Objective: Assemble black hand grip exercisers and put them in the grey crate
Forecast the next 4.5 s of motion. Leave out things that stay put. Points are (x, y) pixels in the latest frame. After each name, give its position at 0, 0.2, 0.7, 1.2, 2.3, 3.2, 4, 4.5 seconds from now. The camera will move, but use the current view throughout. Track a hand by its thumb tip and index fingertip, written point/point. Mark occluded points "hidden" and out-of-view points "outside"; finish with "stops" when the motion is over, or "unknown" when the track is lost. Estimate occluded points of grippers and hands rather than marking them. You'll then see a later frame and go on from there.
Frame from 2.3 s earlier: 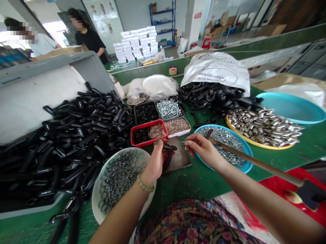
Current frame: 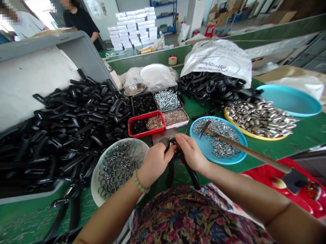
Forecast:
wooden-handled hammer: (239, 147) (239, 147) (239, 147) (239, 147) (236, 141) (192, 143) (233, 146) (233, 146)
black hand grip handle: (171, 169) (168, 166) (162, 152) (162, 152) (169, 149) (166, 148) (163, 150) (163, 150)
curved black hand grip lever: (191, 171) (185, 163) (165, 140) (165, 140) (163, 139) (168, 141) (174, 152) (174, 153)
silver coil spring: (173, 141) (167, 145) (177, 145) (177, 145) hidden (178, 143) (169, 138) (169, 139)
left hand: (175, 146)/(173, 150) (169, 148)/(169, 145) (156, 131)/(158, 132) (153, 119)/(154, 119) (172, 144)/(174, 147) (167, 151)/(164, 136) (164, 144)/(161, 146) (172, 113)/(172, 116)
right hand: (176, 136)/(179, 147) (173, 131)/(170, 142) (157, 120)/(157, 122) (173, 126)/(171, 128) (211, 136)/(213, 132) (180, 142)/(176, 139) (176, 117)/(177, 118) (177, 116)/(177, 116)

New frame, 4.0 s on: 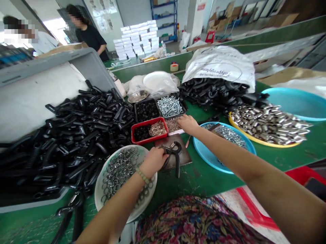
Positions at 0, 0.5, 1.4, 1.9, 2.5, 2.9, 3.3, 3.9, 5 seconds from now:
wooden-handled hammer: (216, 129) (216, 129) (216, 129) (216, 129) (216, 129) (232, 147) (196, 151) (190, 150) (204, 154)
left hand: (167, 152)/(164, 154) (174, 120)/(174, 122) (170, 149)/(168, 150) (169, 150)/(168, 150) (170, 151)/(169, 152) (171, 159)/(170, 158) (171, 159)/(172, 154) (170, 160)/(172, 157) (174, 121)/(174, 124)
right hand: (179, 124)/(179, 124) (180, 122)/(180, 123) (175, 140)/(175, 142) (173, 142)/(174, 142) (173, 142)/(173, 143) (226, 146)/(227, 142) (189, 150)/(184, 139) (189, 149)/(184, 142) (200, 152)/(196, 146)

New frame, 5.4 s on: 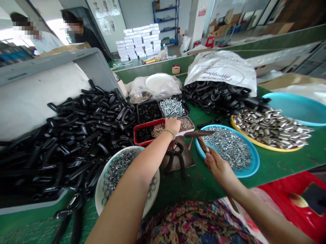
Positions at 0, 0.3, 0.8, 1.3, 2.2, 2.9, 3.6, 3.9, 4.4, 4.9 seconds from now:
wooden-handled hammer: (211, 157) (210, 157) (209, 160) (208, 161) (215, 160) (239, 159) stops
black hand grip handle: (170, 161) (170, 161) hidden hidden (169, 164) (172, 159) (178, 167) (176, 152) (102, 184) (48, 234)
curved black hand grip lever: (182, 161) (182, 161) (182, 162) (182, 162) (182, 165) (181, 153) (189, 160) (185, 155) (118, 183) (72, 224)
silver coil spring: (175, 146) (175, 146) hidden hidden (174, 150) (171, 144) (174, 144) (151, 150) (112, 161) (66, 205)
left hand: (179, 123)/(178, 126) (180, 122)/(180, 123) (176, 152)/(176, 152) (176, 154)/(175, 152) (166, 158)/(166, 155) (152, 113)/(153, 113) (165, 154)/(164, 151) (158, 161)/(156, 154) (108, 182)/(109, 173) (60, 227)/(60, 230)
right hand: (207, 154)/(202, 149) (205, 156)/(201, 149) (205, 156)/(199, 152) (203, 159)/(198, 154) (205, 163)/(199, 151) (180, 157)/(183, 156) (187, 150)/(191, 166) (183, 162)/(180, 153) (170, 122)/(170, 123) (174, 110)/(180, 112)

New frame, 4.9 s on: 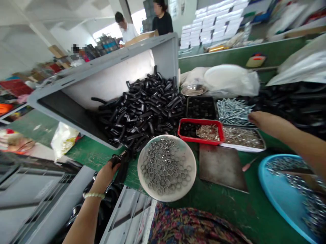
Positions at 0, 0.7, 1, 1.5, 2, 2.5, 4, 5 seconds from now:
silver bolt: hidden (261, 165) (261, 154) (235, 160) (226, 167) (218, 174) hidden (263, 185)
small black adjustment knob: hidden hidden hidden (228, 163) (219, 177) (224, 188) outside (280, 200)
left hand: (119, 165)/(118, 166) (203, 114)/(205, 116) (216, 118)/(217, 117) (237, 169)/(235, 161) (218, 178)/(215, 167) (183, 147)/(181, 145) (292, 173)/(290, 176) (259, 183)/(263, 182)
right hand: (246, 115)/(255, 120) (261, 168)/(256, 163) (258, 156)/(256, 150) (236, 171)/(237, 157) (221, 180)/(217, 174) (230, 195)/(219, 187) outside (283, 200)/(271, 191)

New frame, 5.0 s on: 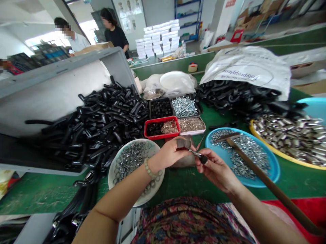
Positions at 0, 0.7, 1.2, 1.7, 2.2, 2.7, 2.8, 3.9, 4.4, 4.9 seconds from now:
silver bolt: (195, 153) (190, 156) (183, 163) (185, 158) (184, 156) (181, 152) (182, 152) (191, 156) hidden hidden
small black adjustment knob: (203, 159) (198, 161) (191, 167) (193, 161) (191, 161) (187, 157) (189, 157) (196, 162) (197, 169) hidden
black hand grip handle: hidden hidden hidden hidden hidden (94, 129) (96, 128) (180, 162) (183, 163) (176, 157)
left hand: (192, 153)/(194, 151) (186, 155)/(194, 144) (179, 159)/(180, 160) (179, 158)/(185, 152) (107, 145)/(101, 136) (86, 134)/(84, 134) (87, 134)/(87, 133) (190, 153)/(183, 148) (194, 170)/(188, 158) (181, 160)/(179, 154)
right hand: (204, 159)/(200, 156) (201, 161)/(196, 158) (192, 167)/(187, 164) (195, 162)/(192, 159) (192, 161)/(189, 157) (190, 158)/(187, 154) (191, 158)/(188, 154) (199, 162)/(194, 158) (199, 168)/(196, 161) (185, 155)/(186, 155)

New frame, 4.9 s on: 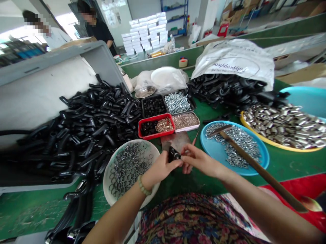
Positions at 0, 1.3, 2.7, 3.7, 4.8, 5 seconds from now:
wooden-handled hammer: (252, 162) (252, 162) (242, 152) (264, 155) stops
black hand grip handle: (173, 155) (178, 149) (179, 150) (176, 142) (185, 148) (181, 146)
silver coil spring: hidden hidden hidden (197, 136) (187, 136) (174, 134)
left hand: (178, 158)/(176, 152) (179, 155)/(177, 144) (179, 154)/(181, 146) (184, 142)/(174, 130) (190, 141)/(191, 139) (182, 139)/(180, 137)
right hand: (182, 153)/(183, 152) (182, 140)/(182, 143) (218, 141)/(217, 134) (198, 136)/(196, 135) (192, 132)/(185, 128) (224, 96)/(222, 95)

